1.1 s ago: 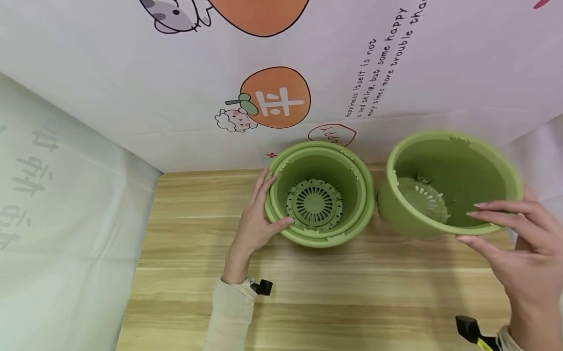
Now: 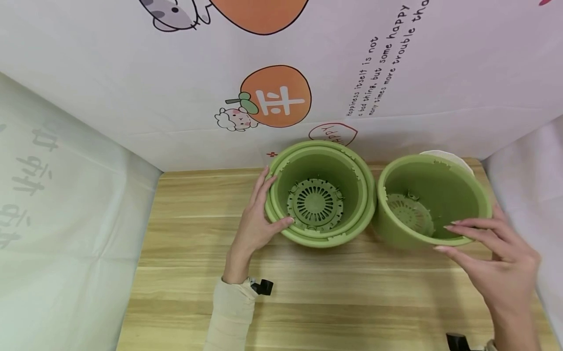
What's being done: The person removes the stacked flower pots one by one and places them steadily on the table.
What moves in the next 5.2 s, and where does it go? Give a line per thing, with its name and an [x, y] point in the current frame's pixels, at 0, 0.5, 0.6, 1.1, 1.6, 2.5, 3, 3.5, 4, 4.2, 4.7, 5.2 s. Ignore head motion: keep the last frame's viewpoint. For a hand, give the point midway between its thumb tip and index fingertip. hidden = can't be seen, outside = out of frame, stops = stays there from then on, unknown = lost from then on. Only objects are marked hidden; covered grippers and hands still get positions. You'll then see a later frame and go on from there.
small green plastic flower pot: [431, 202] [425, 207] [424, 208] [424, 211] [417, 214] [407, 218] stops
right hand: [453, 244] [446, 246] [445, 246] [444, 251] [433, 252] [418, 256] [417, 256] [415, 257] [415, 238] [414, 230] [406, 218] [397, 211]

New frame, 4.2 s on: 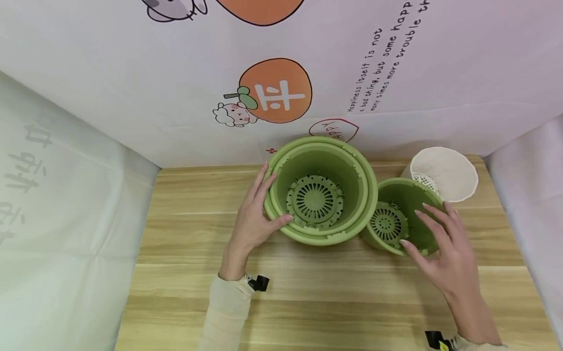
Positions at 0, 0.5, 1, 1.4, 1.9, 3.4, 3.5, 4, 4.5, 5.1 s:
left hand: [290, 193] [291, 199] [292, 204] [295, 208] [299, 214] [299, 228] [300, 228] [300, 226] [301, 225] [296, 229]
right hand: [415, 228] [407, 216] [399, 209] [388, 205] [375, 200] [369, 199] stops

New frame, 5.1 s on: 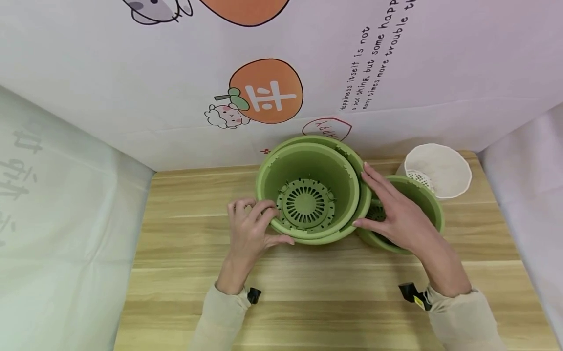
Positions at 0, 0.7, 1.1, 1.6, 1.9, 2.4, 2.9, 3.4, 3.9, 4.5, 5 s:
medium green plastic flower pot: [309, 190] [309, 189] [308, 185] [306, 183] [306, 183] [306, 179] [305, 177] [302, 171] [298, 167] [295, 163] [293, 162]
left hand: [291, 229] [291, 228] [289, 225] [289, 222] [290, 221] [289, 218] [288, 215] [282, 212] [275, 211] [270, 209] [263, 209]

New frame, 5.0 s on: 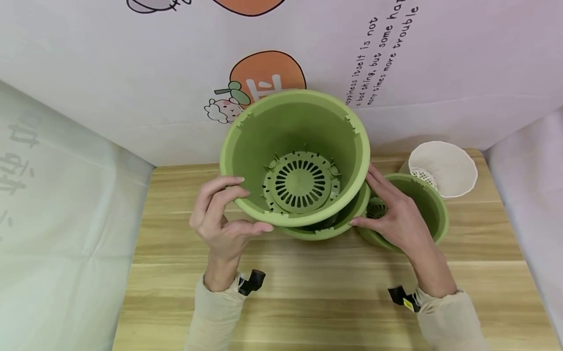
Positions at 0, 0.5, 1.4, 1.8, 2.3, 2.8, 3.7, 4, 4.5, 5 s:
medium green plastic flower pot: [296, 159] [289, 153] [253, 149] [234, 147] [212, 145] [196, 149] [180, 154] [188, 159] [196, 170] [204, 177]
left hand: [264, 208] [256, 205] [225, 206] [209, 205] [193, 204] [178, 205] [171, 207] [182, 208] [194, 214] [205, 215]

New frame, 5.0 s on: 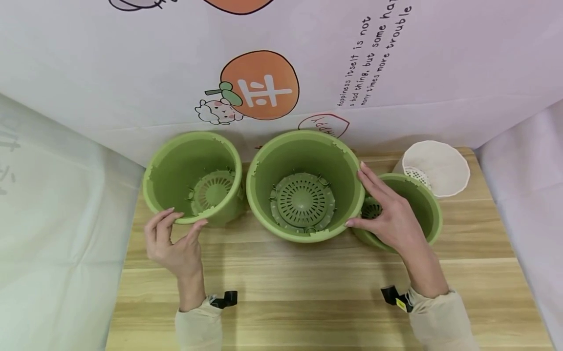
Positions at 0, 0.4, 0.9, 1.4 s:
medium green plastic flower pot: [195, 179] [199, 183] [202, 188] [205, 193]
left hand: [197, 219] [202, 220] [206, 222] [210, 226]

